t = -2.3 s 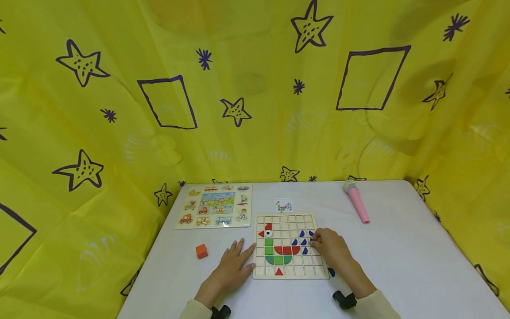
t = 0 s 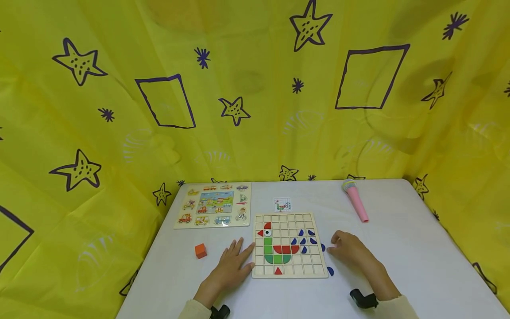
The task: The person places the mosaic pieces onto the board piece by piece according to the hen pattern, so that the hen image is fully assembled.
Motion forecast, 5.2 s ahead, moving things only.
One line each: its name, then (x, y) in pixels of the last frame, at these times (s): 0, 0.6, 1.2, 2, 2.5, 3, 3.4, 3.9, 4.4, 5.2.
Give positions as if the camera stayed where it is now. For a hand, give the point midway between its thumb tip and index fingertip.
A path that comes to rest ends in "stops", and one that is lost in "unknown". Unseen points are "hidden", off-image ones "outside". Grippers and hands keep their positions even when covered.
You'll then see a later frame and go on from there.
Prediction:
blue semicircle mosaic piece: (323, 247) (324, 244) (330, 241) (334, 238) (336, 240) (331, 241) (315, 245) (313, 249) stops
right hand: (335, 248) (328, 247) (332, 244) (337, 240) (341, 244) (335, 246) (319, 251) stops

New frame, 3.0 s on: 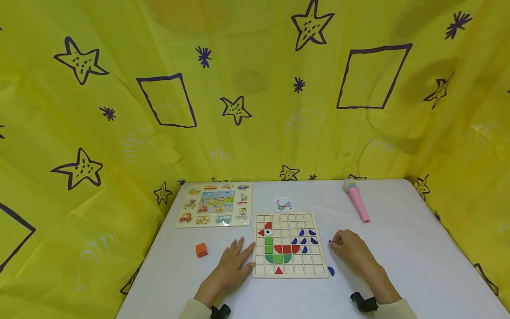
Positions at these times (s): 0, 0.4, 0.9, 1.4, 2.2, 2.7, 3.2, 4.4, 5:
blue semicircle mosaic piece: (331, 241) (315, 245) (314, 248) stops
blue semicircle mosaic piece: (331, 270) (331, 270) (331, 270) (331, 270) (331, 270) (331, 270) (331, 272) (342, 256) (341, 254)
right hand: (336, 246) (320, 251) (318, 253) (320, 252) (320, 253) (328, 255) (334, 266) (348, 256) (346, 258)

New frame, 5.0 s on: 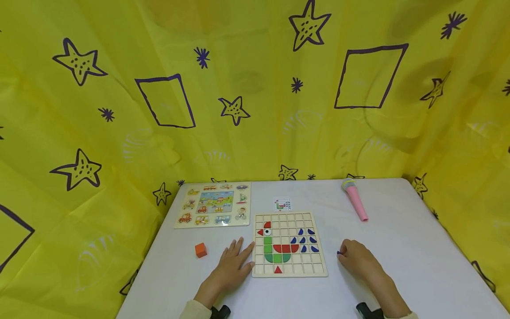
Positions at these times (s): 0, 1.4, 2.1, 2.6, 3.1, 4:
blue semicircle mosaic piece: (340, 253) (316, 257) stops
right hand: (344, 257) (321, 262) (322, 261) (322, 262) stops

